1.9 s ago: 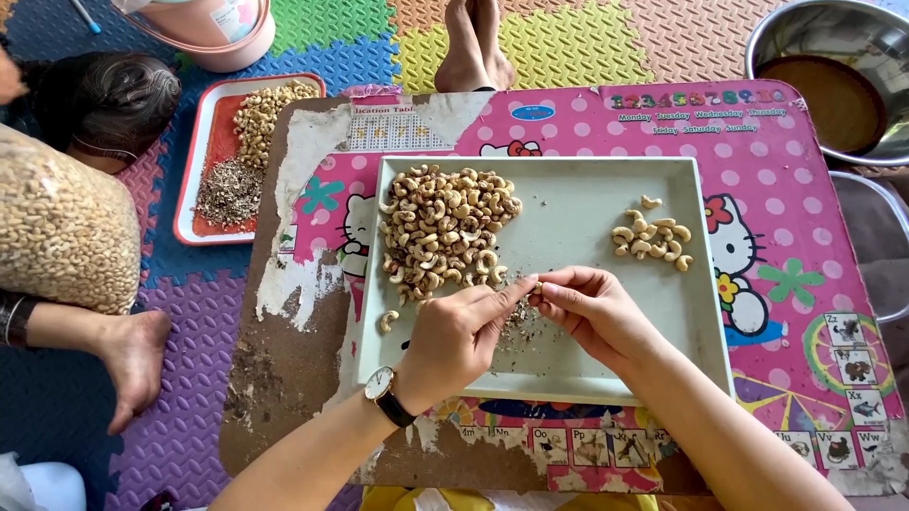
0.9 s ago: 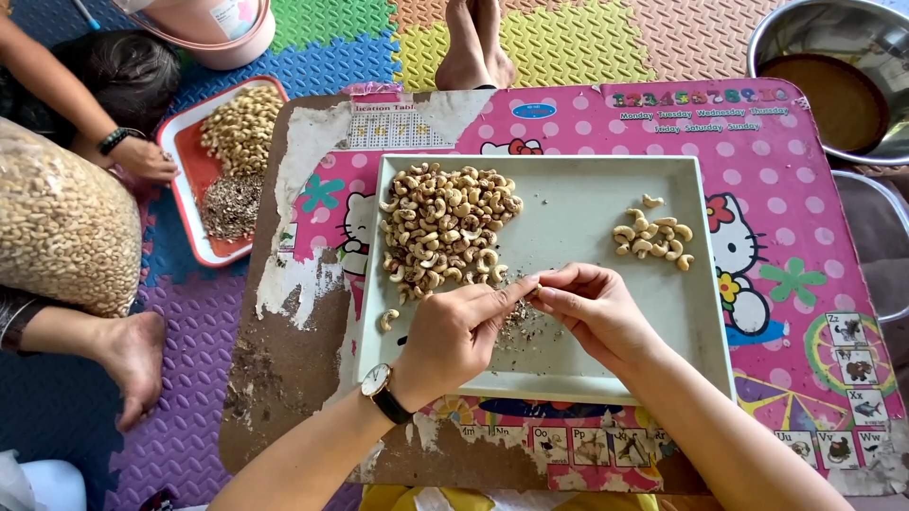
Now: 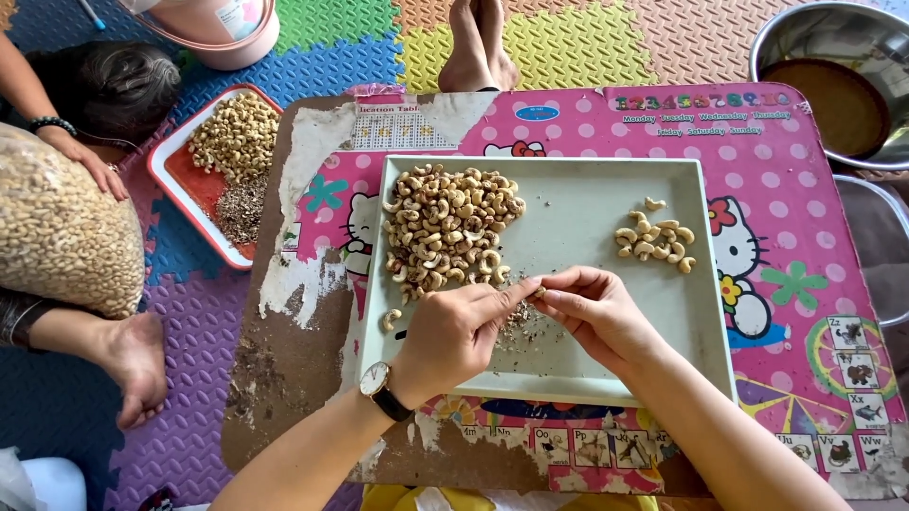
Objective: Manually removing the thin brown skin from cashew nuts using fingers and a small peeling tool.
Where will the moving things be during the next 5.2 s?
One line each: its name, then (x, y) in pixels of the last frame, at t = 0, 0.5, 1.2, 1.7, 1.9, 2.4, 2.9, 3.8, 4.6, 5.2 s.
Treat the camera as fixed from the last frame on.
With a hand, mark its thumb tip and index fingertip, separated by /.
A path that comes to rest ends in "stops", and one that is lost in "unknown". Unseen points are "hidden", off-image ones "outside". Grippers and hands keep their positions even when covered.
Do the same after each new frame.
small black peeling knife: (490, 302) (497, 294) (479, 308) (484, 300) (484, 299) (482, 301) (484, 303) (481, 303) (510, 335) (494, 326)
cashew nut: (538, 292) (537, 293) (530, 296) (526, 299) (526, 300) (527, 304) (526, 305) (524, 304) (563, 310) (555, 300)
left hand: (508, 303)/(540, 281) (503, 292)/(528, 270) (501, 304)/(514, 285) (507, 315)/(528, 296) (506, 316)/(526, 297) (495, 315)/(527, 298) (494, 314)/(529, 297) (490, 315)/(526, 298) (511, 328)/(540, 312) (497, 328)/(520, 303)
right hand: (552, 298)/(547, 282) (552, 300)/(547, 281) (541, 307)/(530, 284) (538, 307)/(527, 287) (540, 308)/(528, 288) (543, 309)/(532, 290) (540, 311)/(530, 291) (535, 312)/(528, 291) (576, 319)/(565, 303) (577, 307)/(556, 289)

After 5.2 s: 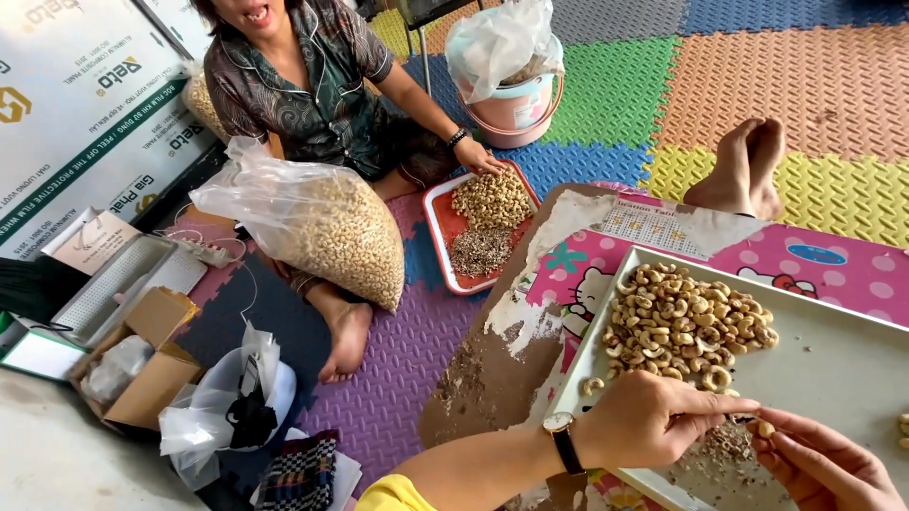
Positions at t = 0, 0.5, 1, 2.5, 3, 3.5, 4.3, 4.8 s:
small black peeling knife: (706, 417) (704, 424) (708, 434) (689, 407) (633, 319) (632, 313) (652, 346) (670, 396)
cashew nut: (764, 427) (762, 436) (757, 442) (733, 425) outside hidden hidden hidden
cashew nut: hidden hidden hidden hidden hidden (690, 302) (703, 321) (723, 393)
left hand: (707, 421)/(748, 406) (727, 442)/(709, 425) (731, 454)/(734, 432) (695, 418)/(727, 396) (657, 329)/(665, 299) (655, 321)/(657, 318) (676, 351)/(678, 340) (713, 410)/(726, 385)
right hand: (795, 447)/(767, 416) (785, 444)/(773, 428) (772, 457)/(766, 445) (752, 438)/(742, 409) outside (691, 311)/(686, 299) (713, 332)/(706, 311) (751, 399)/(726, 391)

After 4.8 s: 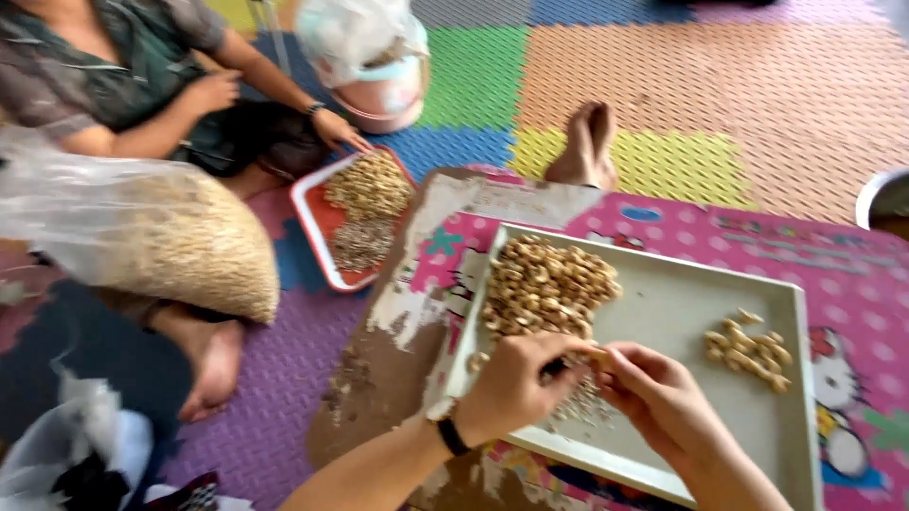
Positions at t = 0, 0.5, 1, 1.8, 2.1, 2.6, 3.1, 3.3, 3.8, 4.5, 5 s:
small black peeling knife: (554, 368) (554, 354) (561, 359) (511, 306) (506, 301) (523, 316) (584, 378) (587, 379) (590, 382) (584, 382) (579, 368)
cashew nut: (596, 355) (591, 363) (597, 356) (742, 315) hidden hidden hidden hidden hidden hidden hidden
cashew nut: hidden hidden hidden hidden hidden (573, 300) (614, 373) (616, 372) (619, 379) stops
left hand: (589, 373)/(596, 349) (582, 360)/(588, 353) (585, 366)/(598, 347) (532, 305)/(545, 290) (524, 294)/(531, 295) (545, 314)/(554, 315) (597, 385)/(625, 348) (596, 386)/(624, 350) (598, 393)/(626, 354) (590, 389)/(627, 354) (584, 385)/(622, 354)
right hand: (619, 355)/(600, 352) (606, 366)/(590, 344) (612, 366)/(599, 343) (745, 324)/(746, 319) (616, 311)/(608, 305) (579, 308)/(577, 300) (631, 380)/(613, 370) stops

